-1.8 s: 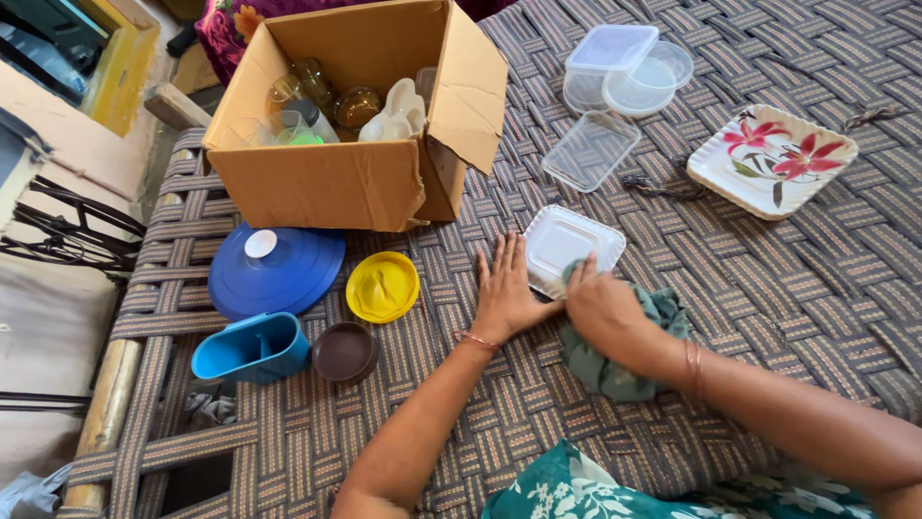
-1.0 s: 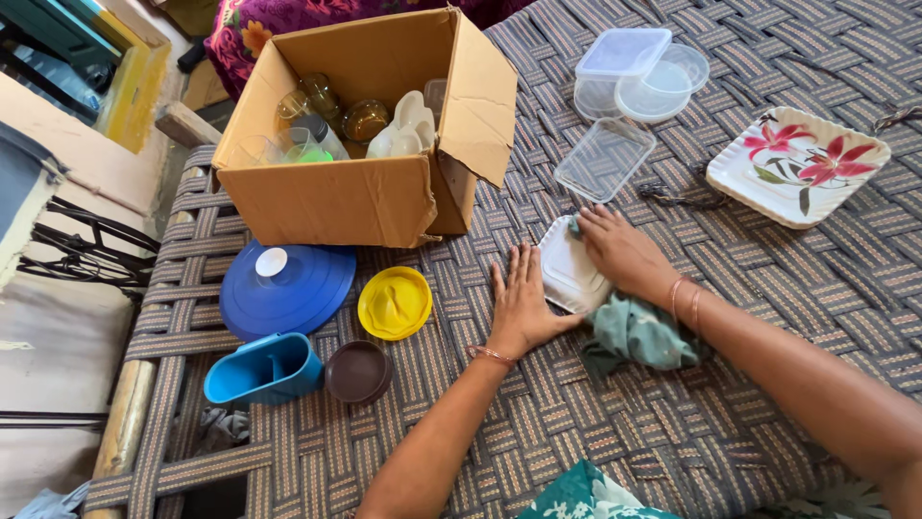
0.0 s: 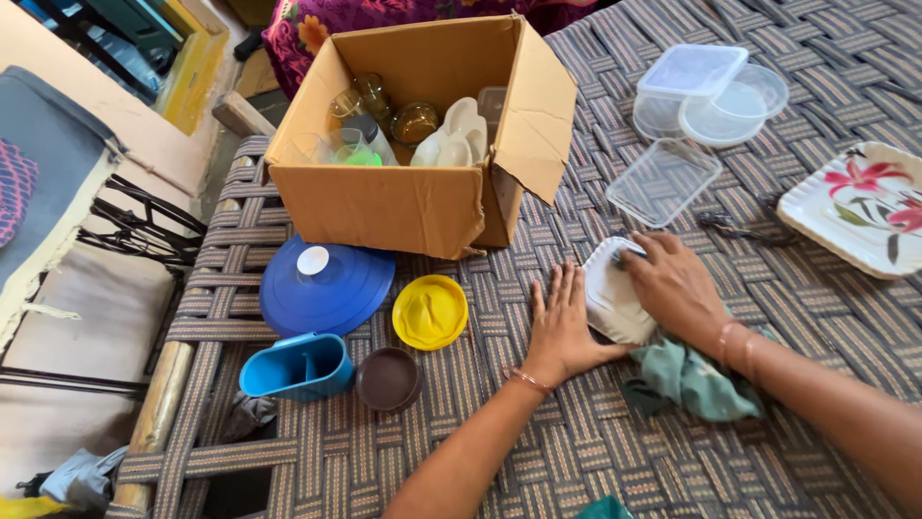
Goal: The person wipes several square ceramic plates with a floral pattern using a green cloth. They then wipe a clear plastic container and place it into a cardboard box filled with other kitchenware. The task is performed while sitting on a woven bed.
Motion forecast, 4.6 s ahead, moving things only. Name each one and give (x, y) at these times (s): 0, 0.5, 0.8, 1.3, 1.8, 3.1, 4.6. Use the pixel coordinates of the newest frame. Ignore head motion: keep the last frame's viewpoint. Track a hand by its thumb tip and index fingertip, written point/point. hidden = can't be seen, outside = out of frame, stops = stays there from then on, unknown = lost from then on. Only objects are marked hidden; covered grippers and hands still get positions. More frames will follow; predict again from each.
green cloth: (689, 382) (690, 390) (684, 382) (698, 390) (691, 380) (689, 389) (711, 367)
small white square plate: (619, 291) (633, 283) (624, 287) (628, 287) (626, 286) (629, 290) (877, 195)
stack of floral square plates: (867, 206) (867, 206) (867, 206) (867, 206) (867, 206) (867, 206) (895, 228)
left hand: (634, 353)/(571, 267) (631, 349)/(569, 263) (634, 352)/(571, 267) (637, 350)/(573, 264) (632, 351)/(574, 266) (630, 351)/(573, 268) (891, 175)/outside
right hand: (633, 286)/(621, 261) (632, 311)/(613, 283) (636, 292)/(623, 271) (658, 293)/(653, 285) (644, 290)/(629, 263) (648, 302)/(658, 307) (651, 294)/(647, 256)

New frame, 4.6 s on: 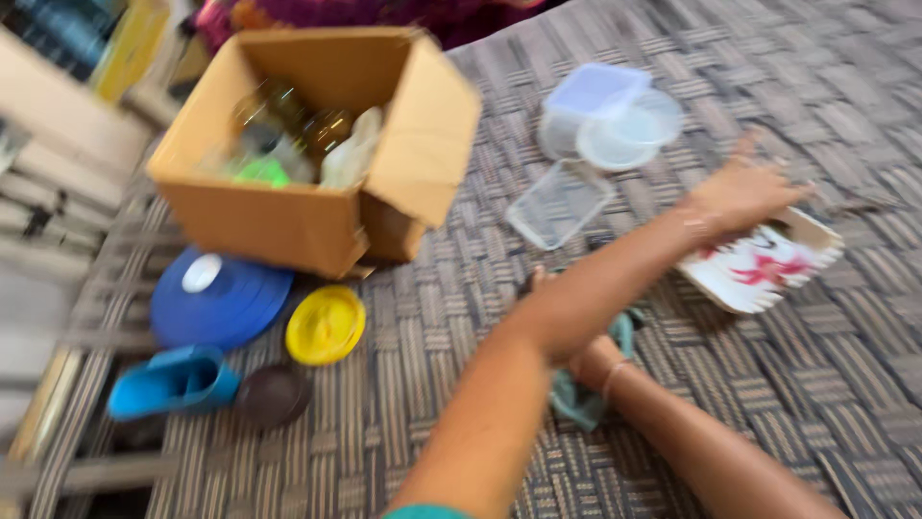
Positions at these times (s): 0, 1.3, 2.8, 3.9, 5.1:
green cloth: (583, 389) (565, 355) (572, 365) (591, 350) (586, 452)
small white square plate: (749, 231) (247, 62) (311, 154) stops
stack of floral square plates: (764, 262) (268, 69) (351, 155) stops
clear rectangular plastic lid: (559, 203) (559, 203) (559, 203) (528, 281) (499, 325)
left hand: (767, 210)/(797, 198) (264, 90)/(230, 77) (417, 129)/(397, 106) (470, 295)/(491, 292) (500, 399)/(468, 316)
right hand: (540, 314)/(537, 277) (533, 290)/(529, 269) (530, 289)/(528, 269) (563, 275)/(572, 254) (503, 366)/(494, 337)

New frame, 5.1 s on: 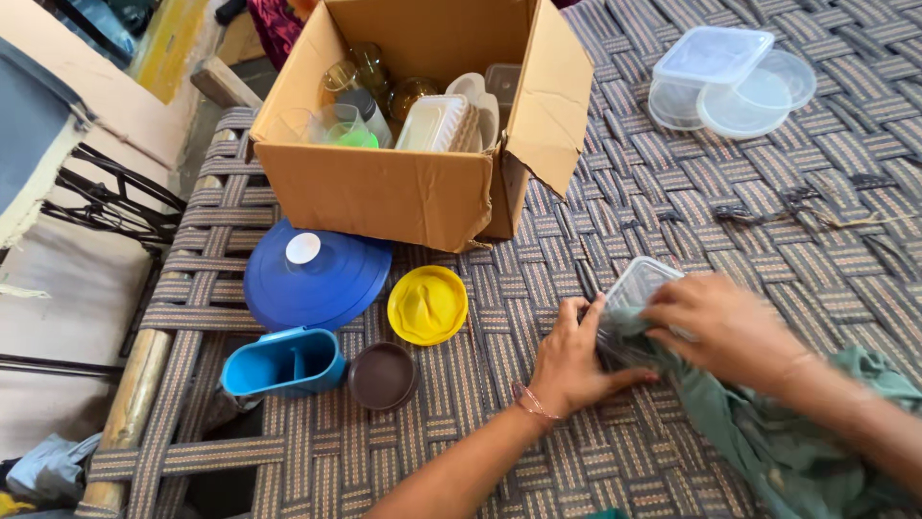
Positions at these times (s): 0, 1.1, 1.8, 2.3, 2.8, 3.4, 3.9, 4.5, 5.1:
green cloth: (778, 440) (782, 430) (784, 432) (797, 429) (802, 430) (811, 398) (802, 419) (812, 421) (821, 405)
right hand: (657, 347)/(642, 318) (650, 319)/(639, 282) (648, 312)/(630, 273) (657, 308)/(640, 268) (669, 327)/(673, 299) (628, 355)/(619, 322) (634, 335)/(618, 291) (643, 336)/(633, 296) (637, 341)/(632, 320)

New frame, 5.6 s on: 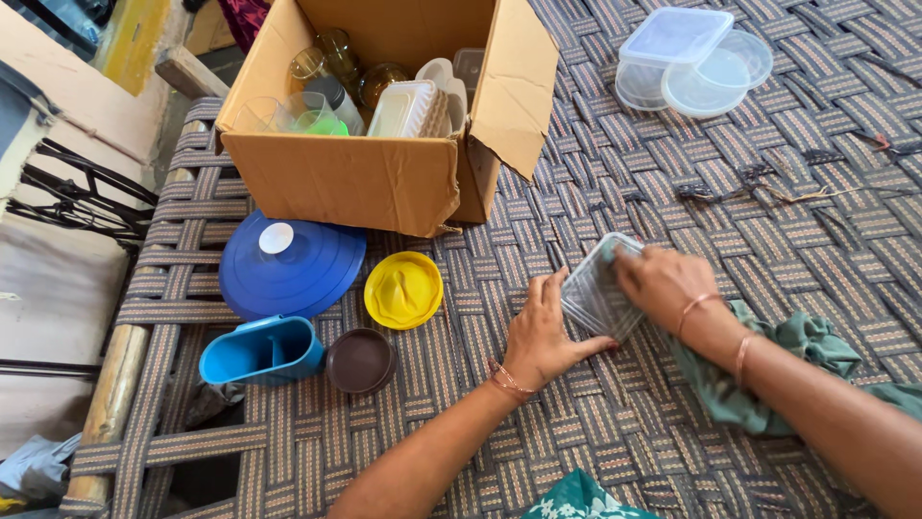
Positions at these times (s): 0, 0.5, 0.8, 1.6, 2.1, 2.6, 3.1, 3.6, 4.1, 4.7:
green cloth: (756, 375) (770, 363) (769, 362) (759, 361) (770, 352) (777, 355) (769, 353) (763, 382) (771, 367) (765, 359)
clear rectangular plastic lid: (608, 291) (612, 288) (607, 289) (603, 287) (617, 279) (618, 278) (621, 276) (618, 277) (615, 273) (611, 263)
left hand: (614, 348)/(559, 269) (617, 350)/(558, 269) (616, 350)/(556, 270) (617, 347)/(556, 270) (614, 343)/(558, 267) (614, 343)/(558, 268) (607, 341)/(561, 269) (614, 343)/(564, 273) (616, 333)/(575, 283) (628, 341)/(605, 285)
right hand: (615, 279)/(613, 260) (604, 287)/(607, 273) (611, 276)/(616, 269) (608, 285)/(604, 270) (597, 285)/(583, 269) (593, 296)/(589, 280) (589, 312)/(581, 284) (660, 315)/(650, 305) (651, 278)/(653, 270) (662, 254)/(663, 241)

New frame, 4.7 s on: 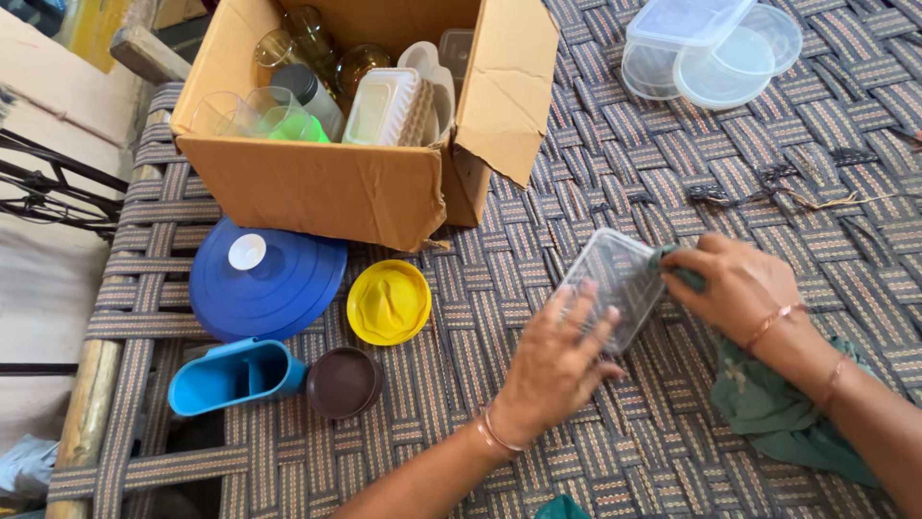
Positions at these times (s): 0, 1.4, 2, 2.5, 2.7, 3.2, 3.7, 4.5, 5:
green cloth: (778, 407) (763, 417) (756, 413) (786, 403) (792, 400) (798, 399) (795, 400) (801, 395) (796, 389)
clear rectangular plastic lid: (611, 290) (608, 291) (612, 309) (622, 315) (630, 305) (624, 312) (613, 321) stops
left hand: (626, 380)/(603, 316) (568, 319)/(555, 282) (571, 325)/(561, 299) (566, 328)/(568, 307) stops
right hand: (668, 281)/(670, 265) (687, 286)/(692, 265) (615, 336)/(603, 301) (593, 339)/(600, 275) (576, 375)/(579, 307) (616, 319)/(596, 289) (612, 301)/(608, 270) (615, 321)/(607, 300) (619, 307)/(618, 287)

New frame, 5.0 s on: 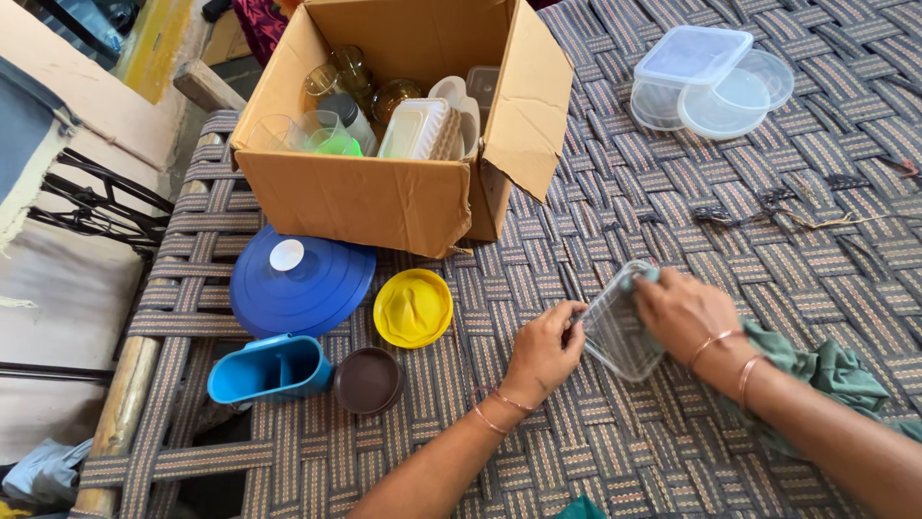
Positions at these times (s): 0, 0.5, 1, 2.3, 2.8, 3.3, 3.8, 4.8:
green cloth: (804, 381) (806, 369) (808, 370) (805, 353) (813, 363) (786, 370) (789, 374) (812, 365)
clear rectangular plastic lid: (625, 321) (628, 320) (631, 319) (629, 316) (627, 326) (640, 312) (645, 310) (630, 323)
right hand: (633, 307)/(632, 288) (628, 301)/(634, 292) (622, 312)/(642, 312) (639, 295)/(650, 286) (635, 315)/(646, 314) (611, 333)/(616, 331) (614, 326)/(603, 315) (646, 321)/(649, 319)

